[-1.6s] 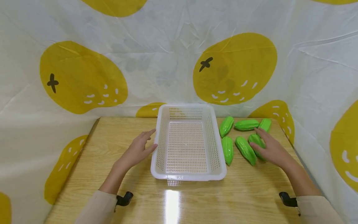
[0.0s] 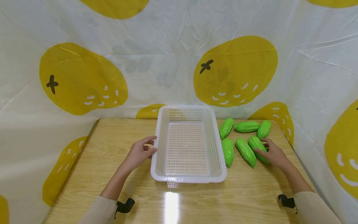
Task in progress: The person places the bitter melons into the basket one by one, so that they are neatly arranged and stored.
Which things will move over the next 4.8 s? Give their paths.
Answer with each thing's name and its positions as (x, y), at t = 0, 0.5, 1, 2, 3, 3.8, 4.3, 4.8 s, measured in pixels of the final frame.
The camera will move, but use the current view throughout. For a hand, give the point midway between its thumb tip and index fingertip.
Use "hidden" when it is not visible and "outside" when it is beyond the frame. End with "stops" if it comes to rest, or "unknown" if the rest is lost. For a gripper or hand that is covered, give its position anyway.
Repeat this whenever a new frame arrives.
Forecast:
green bitter melon: (258, 149) (261, 149) (262, 143) (236, 128) (203, 130) (183, 144) (179, 157) (178, 163)
right hand: (262, 145) (264, 144) (266, 138) (239, 125) (204, 128) (183, 145) (179, 157) (178, 164)

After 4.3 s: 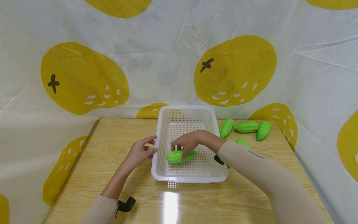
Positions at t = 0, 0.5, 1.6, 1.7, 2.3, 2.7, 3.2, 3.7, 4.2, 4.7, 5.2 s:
green bitter melon: (181, 156) (180, 163) (179, 171) stops
green bitter melon: (243, 144) (243, 144) (243, 144) (243, 144) (243, 144) (243, 144) (243, 144) (243, 144) (243, 144) (243, 144) (248, 154)
right hand: (180, 157) (179, 164) (178, 171) (178, 171) (177, 168) (179, 159) (187, 143) (215, 135) (239, 136) (251, 143) (251, 148)

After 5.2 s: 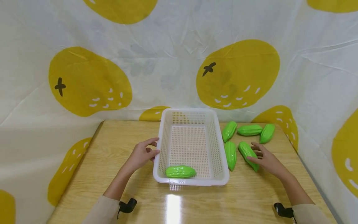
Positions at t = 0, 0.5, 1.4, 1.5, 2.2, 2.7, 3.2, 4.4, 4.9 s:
green bitter melon: (248, 156) (248, 156) (249, 152) (249, 150) (242, 134) (224, 128) (204, 128) (181, 148) (180, 155)
right hand: (254, 151) (252, 152) (252, 148) (252, 146) (246, 130) (227, 126) (204, 127) (181, 149) (180, 155)

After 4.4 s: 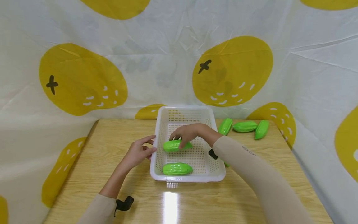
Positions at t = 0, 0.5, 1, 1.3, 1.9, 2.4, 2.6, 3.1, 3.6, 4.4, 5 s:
green bitter melon: (177, 146) (176, 152) (177, 156) stops
right hand: (178, 146) (176, 153) (178, 157) (178, 159) (179, 159) (178, 159) (177, 158) (180, 141) (196, 129) (232, 133) (233, 141)

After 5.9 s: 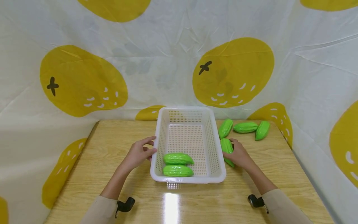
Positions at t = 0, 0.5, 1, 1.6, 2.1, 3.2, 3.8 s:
green bitter melon: (228, 152) (229, 152) (233, 141) (228, 124) (210, 118) (181, 130) (179, 143)
right hand: (229, 145) (230, 146) (235, 135) (230, 119) (209, 115) (179, 131) (177, 145)

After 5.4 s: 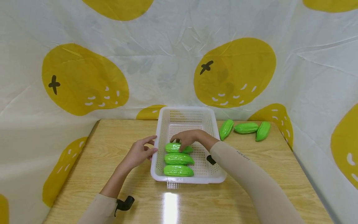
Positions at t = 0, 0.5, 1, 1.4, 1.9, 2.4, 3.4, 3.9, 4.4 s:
right hand: (178, 148) (178, 149) (178, 149) (179, 150) (178, 149) (180, 142) (225, 111) (236, 115) (232, 119)

